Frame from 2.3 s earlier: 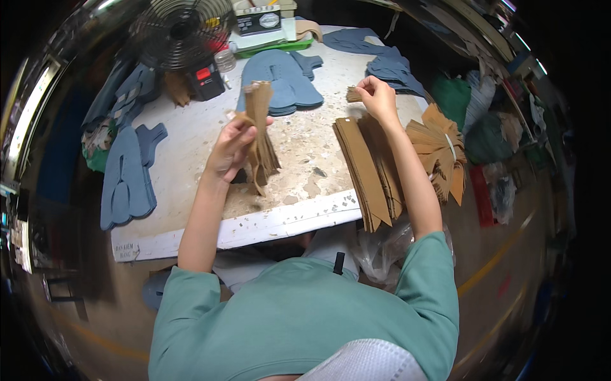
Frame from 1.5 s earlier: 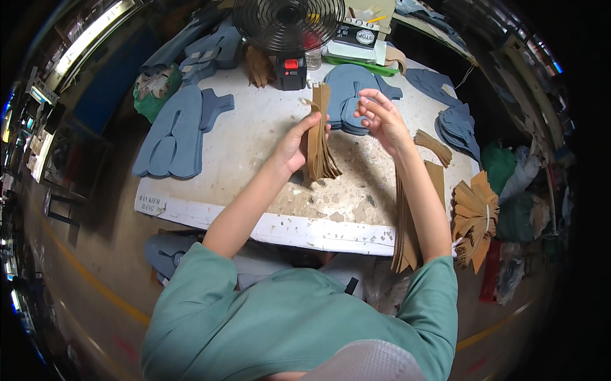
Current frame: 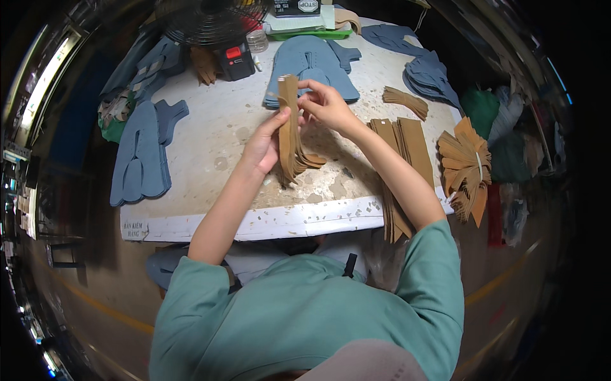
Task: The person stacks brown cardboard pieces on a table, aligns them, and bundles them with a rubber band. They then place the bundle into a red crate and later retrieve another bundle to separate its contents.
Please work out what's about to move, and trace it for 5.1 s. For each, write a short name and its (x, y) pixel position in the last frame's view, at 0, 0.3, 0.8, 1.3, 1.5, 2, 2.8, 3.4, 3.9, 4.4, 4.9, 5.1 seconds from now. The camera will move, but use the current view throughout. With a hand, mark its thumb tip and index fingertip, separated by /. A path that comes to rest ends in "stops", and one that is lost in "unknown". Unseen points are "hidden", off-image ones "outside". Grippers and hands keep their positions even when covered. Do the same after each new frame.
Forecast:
bundle of narrow brown strips: (289, 130) (291, 126) (288, 126) (262, 119) (280, 136) (268, 114) (271, 116) (270, 116) (250, 117) (284, 129) (295, 145) (293, 140)
small stack of short brown strips: (406, 101) (406, 101) (406, 101) (406, 101) (406, 101) (406, 101) (406, 101) (406, 101) (403, 97) (361, 82) (302, 127) (296, 126)
yellow rubber band: hidden hidden hidden hidden hidden (296, 84) (289, 86) (273, 100) (246, 90) (278, 94) (291, 109) (296, 114)
left hand: (284, 109)/(296, 107) (283, 110)/(296, 105) (276, 111)/(294, 106) (247, 103)/(270, 95) (286, 120)/(292, 113) (257, 93)/(272, 94) (277, 107)/(281, 92) (274, 108)/(270, 88) (232, 91)/(260, 79) (269, 92)/(293, 89) (293, 106)/(309, 110) (283, 102)/(306, 112)
right hand: (299, 100)/(291, 90) (303, 94)/(291, 87) (302, 92)/(293, 85) (319, 106)/(318, 115) (317, 94)/(284, 79) (330, 64)/(298, 72) (301, 95)/(280, 79) (317, 81)/(313, 61) (409, 111)/(415, 92) (359, 82)/(356, 73) (315, 117)/(316, 97) (404, 151)/(404, 145)

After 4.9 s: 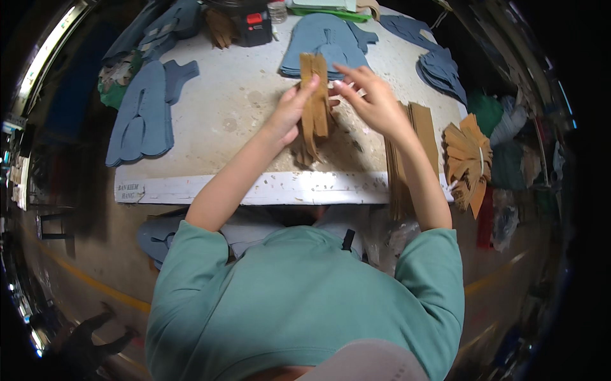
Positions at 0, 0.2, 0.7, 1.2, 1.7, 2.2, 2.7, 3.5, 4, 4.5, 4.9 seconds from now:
bundle of narrow brown strips: (309, 112) (308, 107) (306, 115) (307, 114) (314, 120) (313, 122) (312, 121) (313, 125) stops
small stack of short brown strips: (319, 95) (315, 94) (323, 106) (324, 104) (326, 105) (326, 109) stops
stack of wide pointed brown strips: (424, 138) (424, 138) (424, 138) (424, 138) (424, 138) (424, 138) (424, 138) (424, 138) (428, 159) (427, 157) (423, 156)
yellow rubber band: (310, 77) (314, 83) (312, 91) (313, 91) (318, 96) (317, 99) (317, 100) (320, 102) stops
left hand: (313, 74)/(326, 81) (303, 69)/(323, 82) (303, 76)/(322, 89) (304, 78)/(323, 90) (311, 82)/(328, 94) (310, 84)/(328, 98) (311, 86)/(327, 97) (314, 88)/(329, 100) (317, 89)/(333, 101) stops
right hand: (335, 86)/(336, 69) (416, 132)/(415, 127) (394, 190)/(406, 170) (410, 169)/(405, 153) (453, 146)/(446, 121) (404, 166)/(406, 145) (423, 155)/(430, 143) (421, 156)/(427, 150) (443, 156)/(437, 132) (433, 153)/(431, 134) (430, 161)/(433, 142)

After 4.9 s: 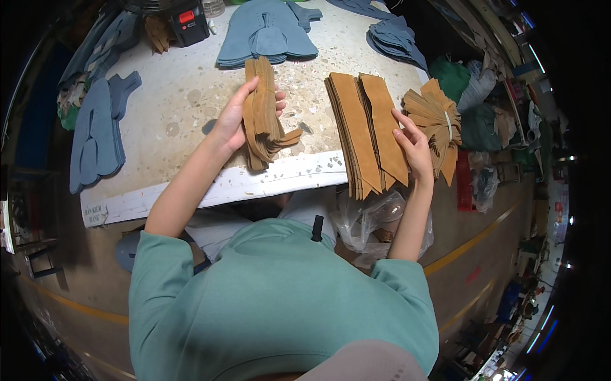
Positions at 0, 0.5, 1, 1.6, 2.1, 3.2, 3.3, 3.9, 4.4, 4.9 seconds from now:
bundle of narrow brown strips: (262, 113) (261, 113) (263, 113) (265, 112) (262, 111) (263, 114) (265, 116) (279, 122) (256, 141) (245, 141)
small stack of short brown strips: (265, 97) (265, 97) (267, 98) (268, 97) (266, 96) (268, 99) (270, 101) (286, 114) hidden hidden
stack of wide pointed brown strips: (355, 133) (355, 133) (326, 117) (310, 114) (367, 146) (383, 126) (384, 126) (371, 127) (272, 133) (270, 126)
stack of wide pointed brown strips: (385, 129) (385, 129) (385, 129) (385, 129) (385, 129) (385, 129) (385, 129) (361, 130) (286, 127) (288, 117)
left hand: (255, 77)/(276, 87) (255, 77)/(276, 87) (256, 76)/(278, 87) (257, 75)/(278, 86) (255, 75)/(277, 85) (256, 79)/(278, 90) (258, 81)/(281, 92) (286, 92)/(300, 103) (259, 107)/(267, 102) (243, 105)/(249, 106)
right hand: (392, 132)/(392, 112) (381, 114)/(381, 104) (334, 133)/(351, 119) (330, 151)/(316, 118) (403, 131)/(385, 126) (399, 133)/(399, 125) (397, 125)/(391, 126) (378, 112)/(368, 120) (280, 125)/(279, 96) (274, 110)/(277, 88)

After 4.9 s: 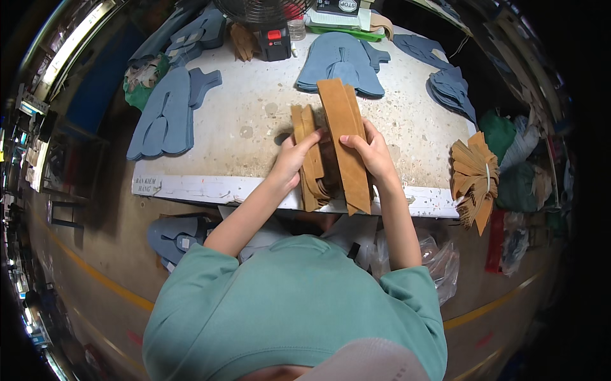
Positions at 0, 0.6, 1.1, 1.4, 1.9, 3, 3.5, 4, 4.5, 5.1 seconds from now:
bundle of narrow brown strips: (310, 159) (324, 152) (327, 157) (327, 157) (332, 155) (308, 142) (292, 151) (248, 128) (242, 137) (241, 145)
stack of wide pointed brown strips: (346, 146) (349, 148) (350, 146) (349, 146) (344, 147) (323, 127) (304, 131) (281, 126) (275, 131) (276, 138)
left hand: (316, 127)/(320, 129) (333, 127)/(337, 117) (325, 129)/(326, 110) (323, 125)/(338, 118) (317, 119)/(346, 113) (306, 138)/(309, 117) (301, 150)/(298, 116) (238, 105)/(265, 98) (231, 119)/(259, 114) (226, 126)/(248, 119)
right hand: (342, 137)/(346, 119) (338, 140)/(351, 116) (338, 144)/(355, 116) (340, 146)/(357, 115) (351, 123)/(359, 112) (312, 142)/(326, 97) (321, 131)/(311, 92) (294, 75)/(294, 63) outside (345, 11)/(347, 8)

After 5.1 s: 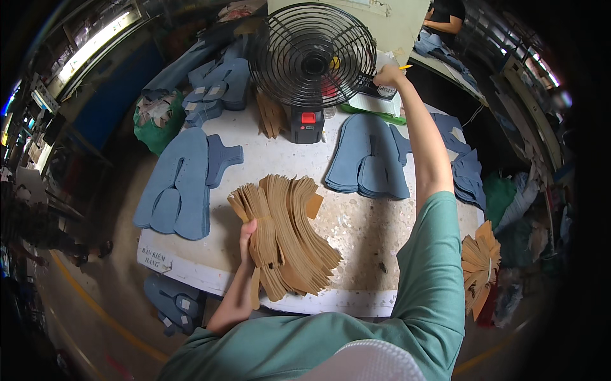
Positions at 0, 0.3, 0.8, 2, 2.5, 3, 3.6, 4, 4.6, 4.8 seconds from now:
bundle of narrow brown strips: (261, 238) (260, 237) (266, 236) (259, 243) (279, 287) (289, 302) (310, 317) (267, 267) (279, 276) (294, 295)
stack of wide pointed brown strips: (298, 235) (298, 236) (301, 235) (297, 234) (332, 290) (337, 306) (337, 324) (303, 279) (323, 289) (332, 301)
yellow rubber band: hidden hidden hidden (260, 222) (293, 261) (301, 286) (339, 285) (282, 238) (286, 248) (312, 268)
yellow rubber band: hidden hidden hidden (395, 71) (395, 164) (368, 296) (366, 316) (409, 253) (322, 295) (322, 294)
left hand: (247, 218)/(269, 208) (249, 218)/(272, 203) (258, 221)/(278, 206) (247, 232)/(283, 205) (249, 266)/(314, 245) (271, 296)/(327, 261) (340, 305)/(346, 297) (270, 237)/(310, 237) (285, 259)/(307, 249) (315, 301)/(319, 281)
right hand: (376, 85)/(377, 79) (369, 93)/(370, 87) (361, 66)/(366, 65) (393, 70)/(389, 69) (338, 269)/(338, 249) (391, 299)/(347, 253) (355, 324)/(329, 256) (497, 282)/(483, 286) (413, 279)/(363, 243) (400, 276)/(366, 238)

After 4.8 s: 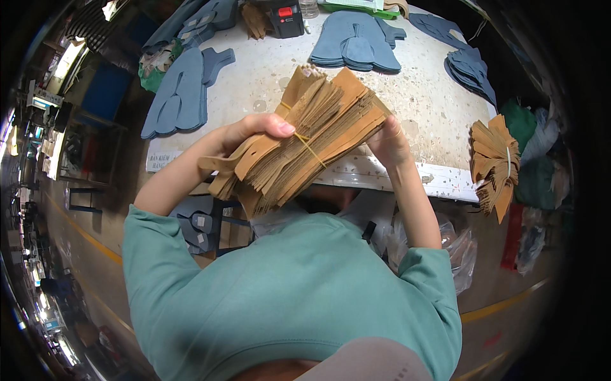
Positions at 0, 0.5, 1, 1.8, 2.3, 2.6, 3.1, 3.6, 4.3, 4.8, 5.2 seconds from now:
bundle of narrow brown strips: (272, 138) (279, 170) (311, 152) (191, 150) (105, 199) (133, 178) (156, 149) (172, 126) (189, 129) hidden hidden
stack of wide pointed brown strips: (315, 145) (315, 180) (324, 152) (200, 144) (106, 193) (135, 173) (157, 144) (174, 122) (192, 126) hidden hidden
yellow rubber band: (310, 150) (331, 146) (327, 125) (201, 146) (106, 185) (136, 166) (158, 140) (175, 120) hidden hidden hidden
left hand: (285, 127)/(305, 134) (321, 132)/(337, 137) (325, 127)/(331, 125) (240, 196)/(187, 149) (138, 201)/(107, 206) (157, 183)/(133, 184) (178, 155)/(156, 150) (192, 133)/(175, 126) (177, 110)/(170, 108) (71, 243)/(51, 223) (93, 324)/(84, 304)
right hand: (389, 117)/(352, 94) (313, 136)/(300, 120) (361, 131)/(340, 120) (198, 136)/(203, 83) (190, 163)/(174, 155) (192, 163)/(177, 153) (196, 168)/(183, 155) (203, 182)/(185, 162) (204, 179)/(182, 165) (197, 176)/(171, 160) (207, 185)/(187, 168)

